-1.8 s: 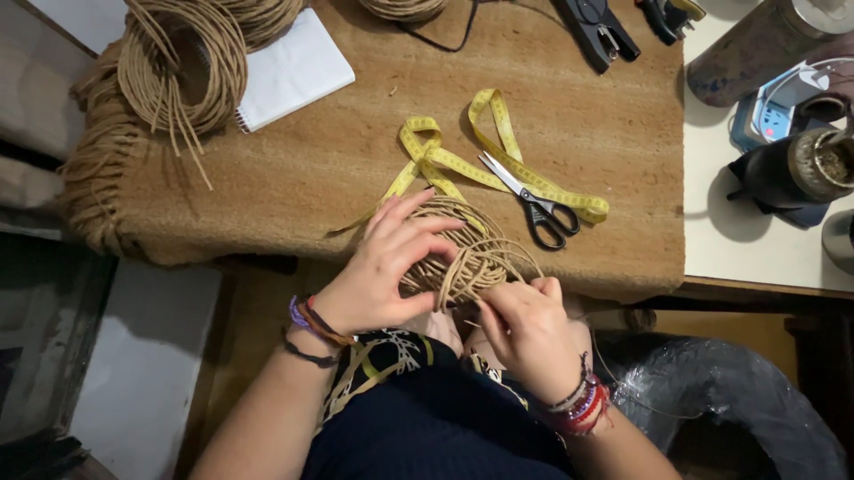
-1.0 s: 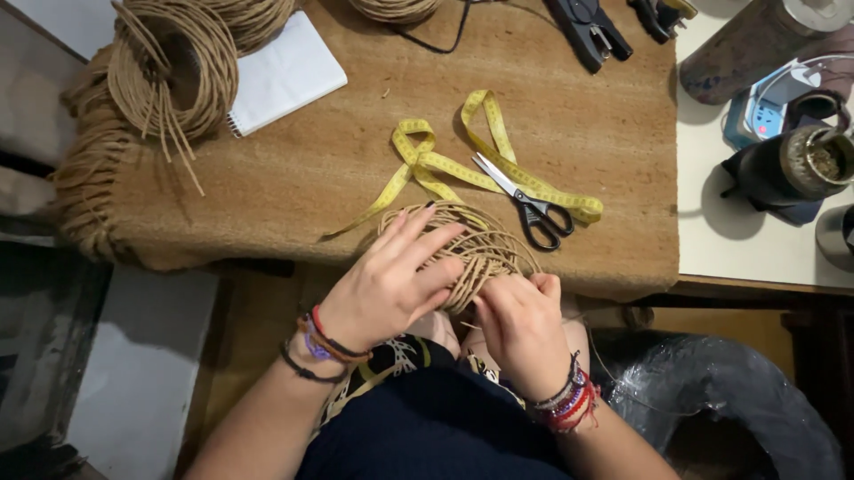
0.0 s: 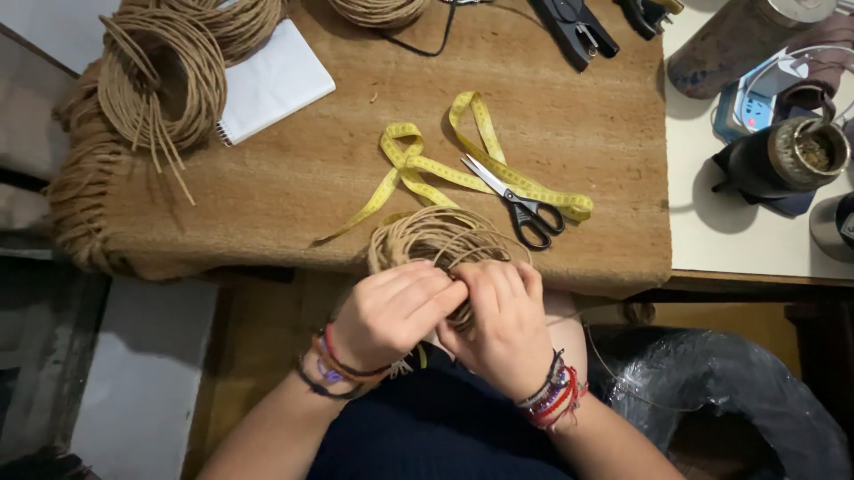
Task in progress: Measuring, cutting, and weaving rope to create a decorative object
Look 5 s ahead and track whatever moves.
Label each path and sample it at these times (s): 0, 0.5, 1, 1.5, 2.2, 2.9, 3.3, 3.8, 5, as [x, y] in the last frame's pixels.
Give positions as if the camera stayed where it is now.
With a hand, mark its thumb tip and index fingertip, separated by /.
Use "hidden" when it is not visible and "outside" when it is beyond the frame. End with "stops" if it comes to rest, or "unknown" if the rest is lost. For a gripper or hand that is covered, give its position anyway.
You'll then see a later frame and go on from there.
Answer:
coiled bundle of brown rope: [440, 253] [445, 267] [445, 267] [459, 274] [531, 146] outside stops
long strand of brown rope: [600, 363] [600, 363] [600, 363] [600, 363] [600, 363] [600, 363] [600, 363] [532, 326] [455, 296]
left hand: [471, 320]/[463, 284] [352, 263]/[364, 243] [443, 302]/[459, 260] [439, 288]/[415, 218] [457, 146]/[443, 85] [468, 158]/[481, 129] [529, 257]/[552, 236] [534, 345]/[559, 333] [449, 293]/[450, 288]
right hand: [436, 315]/[455, 270] [455, 320]/[472, 294] [451, 339]/[477, 260] [482, 319]/[526, 203] [555, 162]/[548, 161] [528, 71]/[537, 68] [543, 281]/[545, 240] [567, 357]/[572, 323] [516, 267]/[521, 254]

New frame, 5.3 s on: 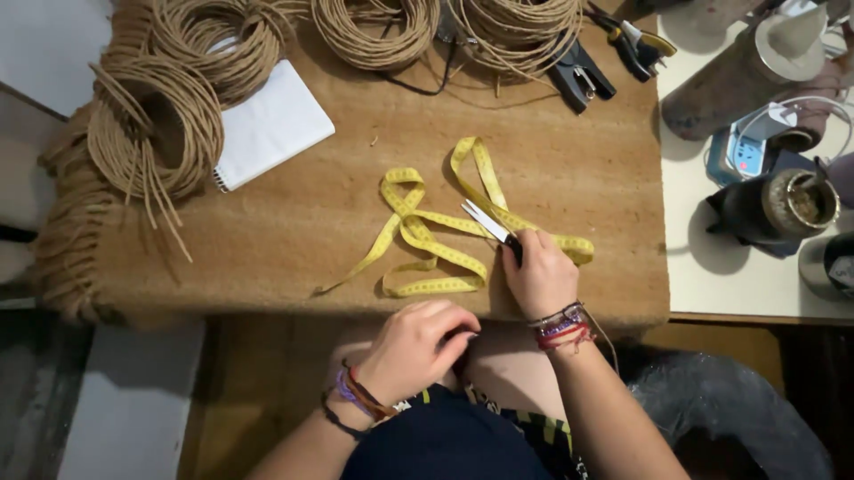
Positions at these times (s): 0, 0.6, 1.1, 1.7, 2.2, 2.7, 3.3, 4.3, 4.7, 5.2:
black-handled scissors: [510, 240] [592, 237] stops
yellow measuring tape: [454, 223] [454, 223] [451, 225] [427, 231] [433, 251] [469, 300] [445, 296] [525, 304] [531, 305] [538, 298]
long strand of brown rope: [607, 340] [512, 323] [435, 309] [364, 365] [405, 383] [430, 378] [477, 440] [456, 429] [487, 435] [443, 370]
left hand: [466, 334]/[473, 330] [473, 310]/[488, 297] [340, 289]/[343, 269] [382, 340]/[390, 321] [405, 351]/[419, 341] [332, 335]/[346, 324] [478, 416]/[481, 405] [445, 401]/[449, 391] [462, 406]/[457, 400] [393, 341]/[397, 318]
right hand: [506, 246]/[519, 241] [579, 253]/[581, 227] [467, 322]/[463, 313] [413, 344]/[415, 346] [441, 364]/[442, 361] [544, 386]/[528, 381] [490, 420]/[486, 420] [476, 408]/[457, 381] [484, 417]/[463, 367] [508, 379]/[490, 379]

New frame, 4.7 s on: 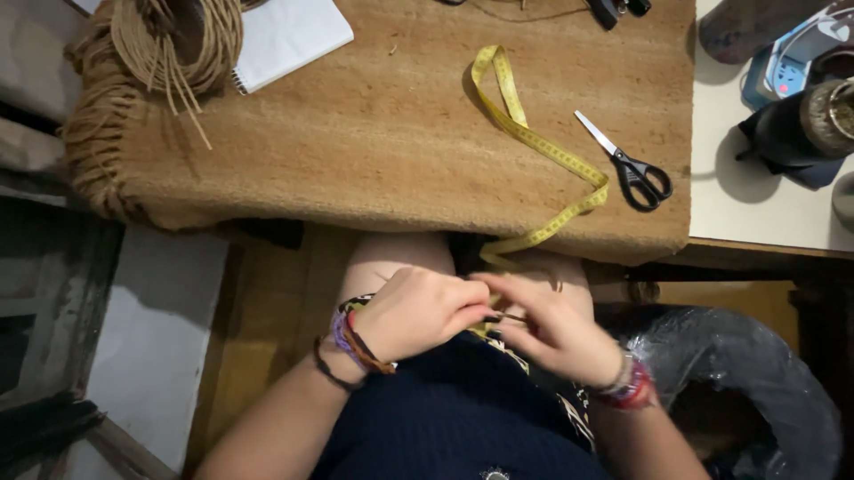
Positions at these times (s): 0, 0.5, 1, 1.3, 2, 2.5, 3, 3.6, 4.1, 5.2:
yellow measuring tape: [554, 224] [559, 224] [564, 224] [561, 227] [544, 235] [539, 240] [533, 242] [515, 255] [518, 252] [553, 259]
long strand of brown rope: [507, 316] [468, 262] [508, 251] [512, 270] [487, 311] [491, 307] [491, 289] [463, 288] [500, 306] [476, 243]
left hand: [481, 309]/[476, 307] [415, 251]/[420, 229] [464, 273]/[476, 263] [452, 298]/[462, 285] [426, 287]/[451, 250] [440, 284]/[450, 242] [418, 257]/[426, 229] [344, 239]/[342, 206] [460, 296]/[464, 304] [366, 234]/[368, 244]
right hand: [502, 323]/[483, 276] [527, 295]/[509, 296] [536, 294]/[521, 299] [541, 304]/[525, 306] [543, 332]/[546, 349] [548, 330]/[549, 348] [558, 311]/[537, 304] [571, 309]/[561, 321] [539, 313]/[532, 323] [585, 265]/[579, 285]

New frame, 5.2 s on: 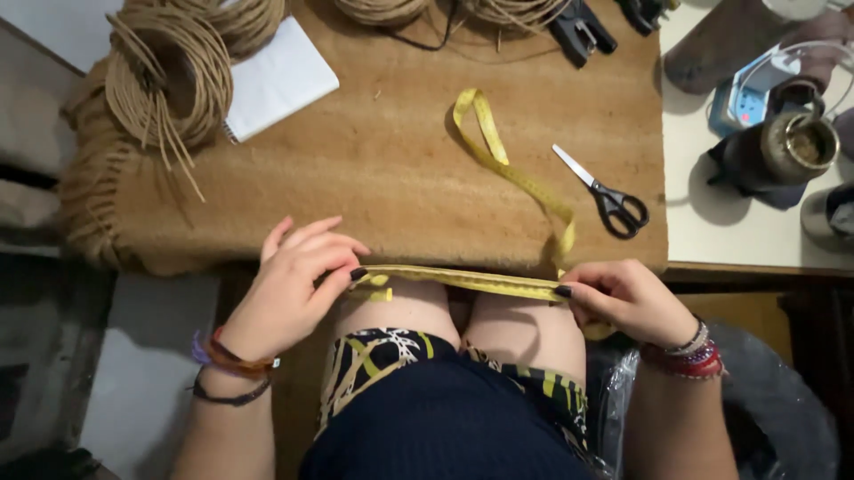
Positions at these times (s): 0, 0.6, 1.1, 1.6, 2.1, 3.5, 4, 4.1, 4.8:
yellow measuring tape: [534, 285] [507, 198] [503, 195] [506, 192] [517, 162] [464, 181] stops
long strand of brown rope: [460, 272] [483, 194] [493, 198] [487, 185] [499, 199] [499, 173] [515, 198] [519, 209] [478, 279]
left hand: [353, 269]/[355, 278] [421, 201]/[429, 202] [483, 199]/[483, 171] [424, 188]/[427, 193] [491, 201]/[492, 182] [487, 187]/[487, 176] [509, 200]/[526, 213] [511, 215]/[529, 222] [412, 240]/[419, 236]
right hand: [566, 288]/[562, 307] [544, 198]/[530, 202] [515, 201]/[512, 209] [549, 192]/[542, 187] [516, 200]/[510, 196] [514, 174]/[512, 170] [530, 215]/[505, 215] [530, 221]/[505, 233] [550, 318]/[533, 320]

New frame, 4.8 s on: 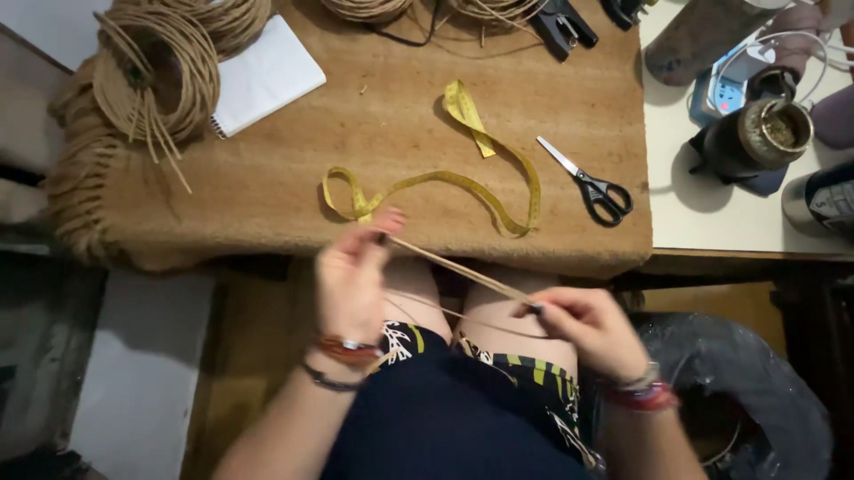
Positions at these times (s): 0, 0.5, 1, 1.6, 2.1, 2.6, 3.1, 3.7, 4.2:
long strand of brown rope: [460, 271] [502, 330] [488, 334] [497, 338] [466, 309] [482, 318] [481, 273] [453, 269] [454, 266]
left hand: [395, 234]/[401, 229] [486, 326]/[482, 326] [467, 347]/[467, 303] [491, 356]/[491, 302] [390, 323]/[384, 303] [470, 331]/[459, 320] [466, 287]/[487, 292] [438, 246]/[457, 259] [385, 240]/[386, 198]
right hand: [532, 308]/[515, 311] [523, 329]/[512, 324] [522, 337]/[517, 332] [500, 329]/[500, 328] [547, 315]/[542, 311] [504, 317]/[503, 316] [506, 283]/[504, 276] [488, 300]/[463, 267] [512, 297]/[503, 312]

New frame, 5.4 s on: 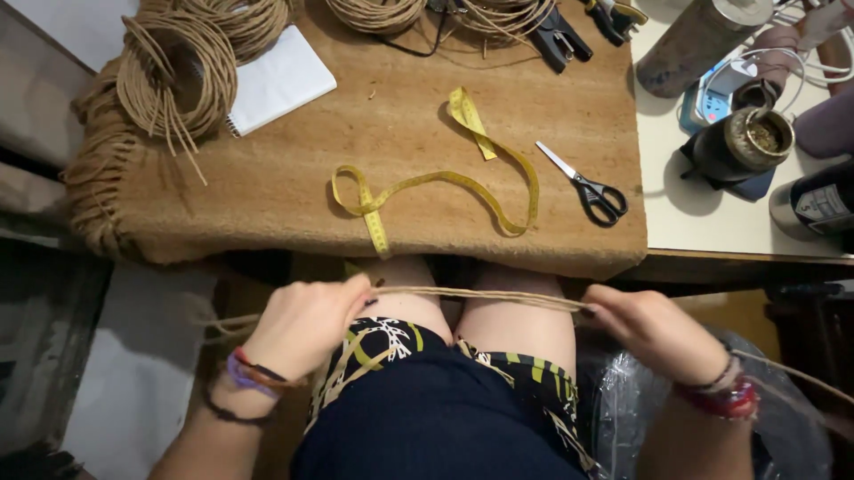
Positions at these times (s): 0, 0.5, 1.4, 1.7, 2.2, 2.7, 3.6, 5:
long strand of brown rope: [478, 295] [472, 282] [490, 280] [475, 262] [461, 259] [502, 343] [483, 280] [493, 263]
left hand: [378, 302]/[363, 297] [375, 290]/[372, 298] [473, 298]/[469, 303] [487, 275]/[487, 308] [443, 224]/[463, 238] [500, 326]/[508, 274] [385, 292]/[378, 292] [474, 293]/[492, 298]
right hand: [583, 311]/[594, 320] [569, 308]/[553, 298] [514, 286]/[500, 275] [496, 258]/[479, 250] [500, 274]/[477, 263] [493, 303]/[507, 322] [574, 304]/[580, 308] [520, 266]/[505, 279]

